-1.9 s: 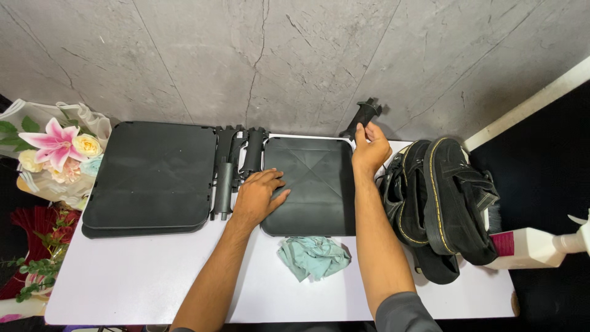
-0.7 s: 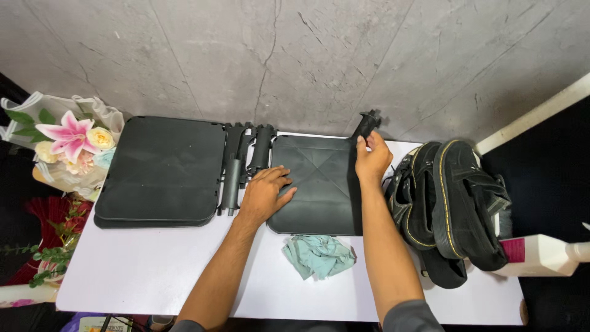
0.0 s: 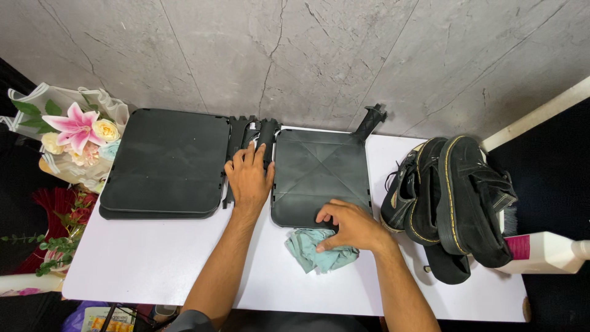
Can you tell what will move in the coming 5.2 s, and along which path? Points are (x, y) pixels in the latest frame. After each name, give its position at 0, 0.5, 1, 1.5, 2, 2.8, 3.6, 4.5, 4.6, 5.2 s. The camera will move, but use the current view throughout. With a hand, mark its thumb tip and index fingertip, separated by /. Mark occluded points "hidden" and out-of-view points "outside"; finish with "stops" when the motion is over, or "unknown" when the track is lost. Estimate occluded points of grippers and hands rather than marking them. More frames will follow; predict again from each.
light teal cloth: (319, 250) (311, 250) (331, 209) (302, 156) (343, 174) (336, 195) stops
black plastic corner post: (267, 138) (270, 134) (284, 146) (294, 168) (298, 153) (302, 157) (300, 158) (275, 107) (276, 108) (270, 117)
left hand: (273, 165)/(261, 146) (276, 159)/(266, 144) (288, 170)/(279, 151) (302, 183)/(279, 163) (292, 174)/(270, 160) (267, 156)/(284, 154) (292, 173)/(283, 145) (276, 114)/(264, 94) (274, 115)/(264, 97) (264, 117)/(259, 99)
right hand: (321, 251)/(321, 222) (321, 262)/(315, 238) (335, 208)/(332, 197) (315, 171)/(308, 153) (349, 172)/(347, 162) (332, 155)/(337, 138) (330, 157)/(329, 146) (332, 172)/(332, 163) (332, 172)/(332, 164) (331, 193)/(326, 173)

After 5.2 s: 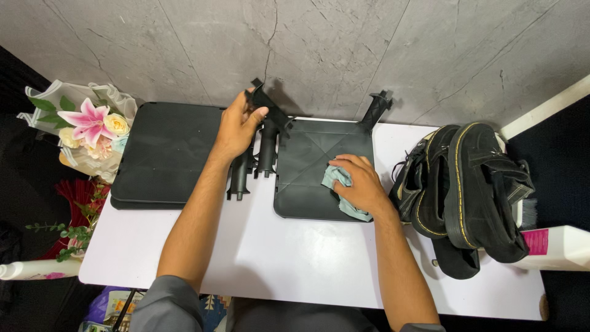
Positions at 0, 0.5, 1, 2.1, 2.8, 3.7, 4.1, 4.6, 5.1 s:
black plastic corner post: (270, 108) (254, 143) (252, 146) hidden (264, 155) stops
black plastic corner post: (267, 148) (267, 148) (267, 148) (267, 144) (275, 122) (272, 103) (283, 102) (288, 96) (292, 97)
left hand: (265, 109)/(260, 90) (252, 124)/(246, 112) (250, 128)/(242, 115) (275, 140)/(257, 126) (268, 131)/(268, 105) (273, 98)/(269, 87) (280, 99)/(277, 87) (288, 96)/(286, 82) (290, 97)/(286, 86)

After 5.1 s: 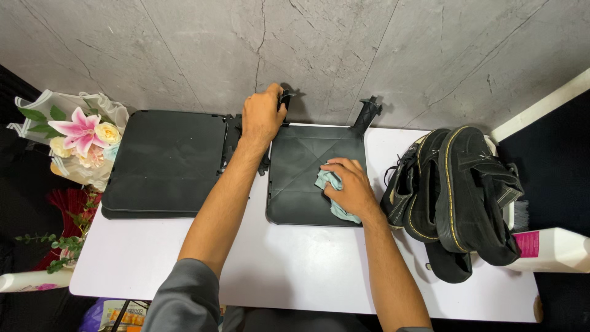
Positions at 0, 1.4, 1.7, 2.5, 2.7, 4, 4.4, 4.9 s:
light teal cloth: (332, 189) (330, 186) (327, 195) (294, 229) (295, 227) (300, 232) (307, 196) (309, 198)
dark grey plastic corner post: (237, 193) (237, 193) (237, 193) (237, 193) (237, 193) (234, 171) (229, 179) (229, 179)
flat black notched plastic bracket: hidden hidden hidden hidden hidden (226, 82) (221, 92) (224, 106)
left hand: (282, 103)/(278, 93) (279, 108)/(275, 101) (277, 119)/(263, 97) (246, 148)/(230, 134) (245, 139)/(239, 128) (241, 106)/(220, 80) (231, 103)/(211, 75) (232, 101)/(229, 91)
right hand: (329, 188)/(324, 169) (329, 187)/(324, 168) (328, 187)/(323, 170) (291, 201)/(296, 185) (292, 200)/(296, 186) (292, 209)/(294, 193) (312, 165)/(315, 155) (312, 159)/(314, 146)

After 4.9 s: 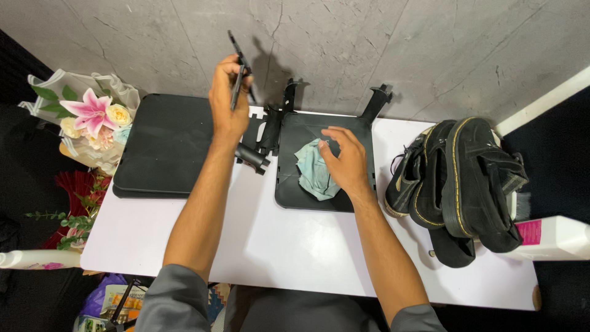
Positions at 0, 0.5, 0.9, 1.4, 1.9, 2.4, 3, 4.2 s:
flat black notched plastic bracket: (242, 65) (322, 119) (343, 124) (382, 143) (395, 157) (391, 162) (390, 163) (384, 160)
flat black notched plastic bracket: (237, 88) (300, 123) (291, 119) (327, 174) (322, 168) (325, 168) (269, 132) (276, 154)
left hand: (245, 83)/(243, 73) (323, 134)/(317, 127) (311, 122)/(315, 119) (331, 199)/(329, 161) (320, 197)/(316, 158) (325, 196)/(319, 161) (281, 128)/(279, 140) (284, 143)/(284, 151)
right hand: (321, 143)/(323, 131) (318, 143)/(329, 116) (341, 143)/(345, 122) (373, 157)/(378, 130) (388, 168)/(385, 156) (383, 172)/(380, 161) (371, 170)/(380, 169) (375, 152)/(368, 163)

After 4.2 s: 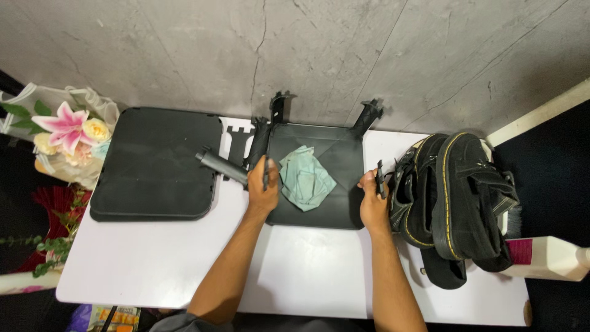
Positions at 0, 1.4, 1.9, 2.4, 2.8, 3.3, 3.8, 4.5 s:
black square plastic shelf panel: (159, 162) (159, 162) (159, 162) (159, 162) (158, 160) (131, 156) (110, 135) (332, 108)
left hand: (273, 165)/(273, 172) (275, 165)/(276, 171) (276, 178)/(265, 156) (181, 177)/(175, 167) (98, 192)/(73, 187) (54, 209)/(40, 201) (15, 232)/(8, 222) (282, 195)/(260, 160)
right hand: (369, 173)/(362, 184) (302, 198)/(306, 178) (277, 201)/(283, 180) (225, 208)/(221, 191) (195, 203)/(203, 179) (185, 196)/(185, 175) (189, 210)/(183, 177) (398, 151)/(401, 144)

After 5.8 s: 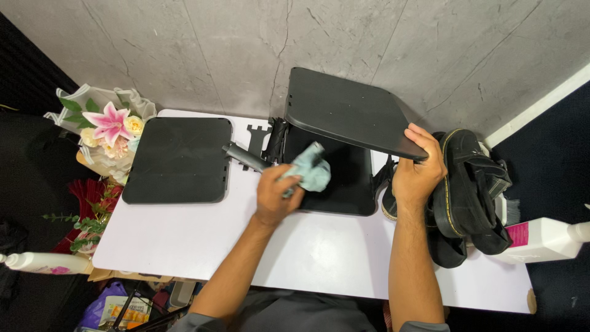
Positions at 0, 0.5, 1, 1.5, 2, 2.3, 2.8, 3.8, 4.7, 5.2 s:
black square plastic shelf panel: (332, 172) (332, 172) (332, 172) (326, 168) (328, 172) (328, 186) (333, 187) (334, 184) stops
light teal cloth: (309, 171) (243, 145) stops
black plastic corner post: hidden hidden hidden hidden (293, 120) (291, 122) (291, 128) stops
flat black notched plastic bracket: (383, 173) (383, 173) (383, 173) (382, 171) (388, 173) (394, 173) (402, 166) (403, 160) stops
flat black notched plastic bracket: hidden (278, 159) (278, 159) (280, 158) (283, 146) (277, 144) (278, 143) (280, 139) stops
black square plastic shelf panel: (352, 112) (356, 105) (357, 105) (358, 105) (367, 101) (368, 94) (358, 87) (358, 89) (357, 103) (354, 107)
left hand: (299, 181)/(295, 174) (250, 162)/(233, 143) (299, 184)/(271, 152) (290, 176)/(276, 155) (285, 171)/(279, 156) (280, 169)/(274, 156) (284, 168)/(277, 152) (285, 162)/(274, 151) stops
right hand: (406, 139)/(408, 131) (411, 131)/(416, 124) (415, 124)/(421, 118) (414, 124)/(421, 119) (425, 118)/(432, 112) (416, 106)/(425, 101) (403, 97)/(416, 101) (403, 94)/(414, 96) (400, 109)/(408, 105) (400, 114)/(404, 107)

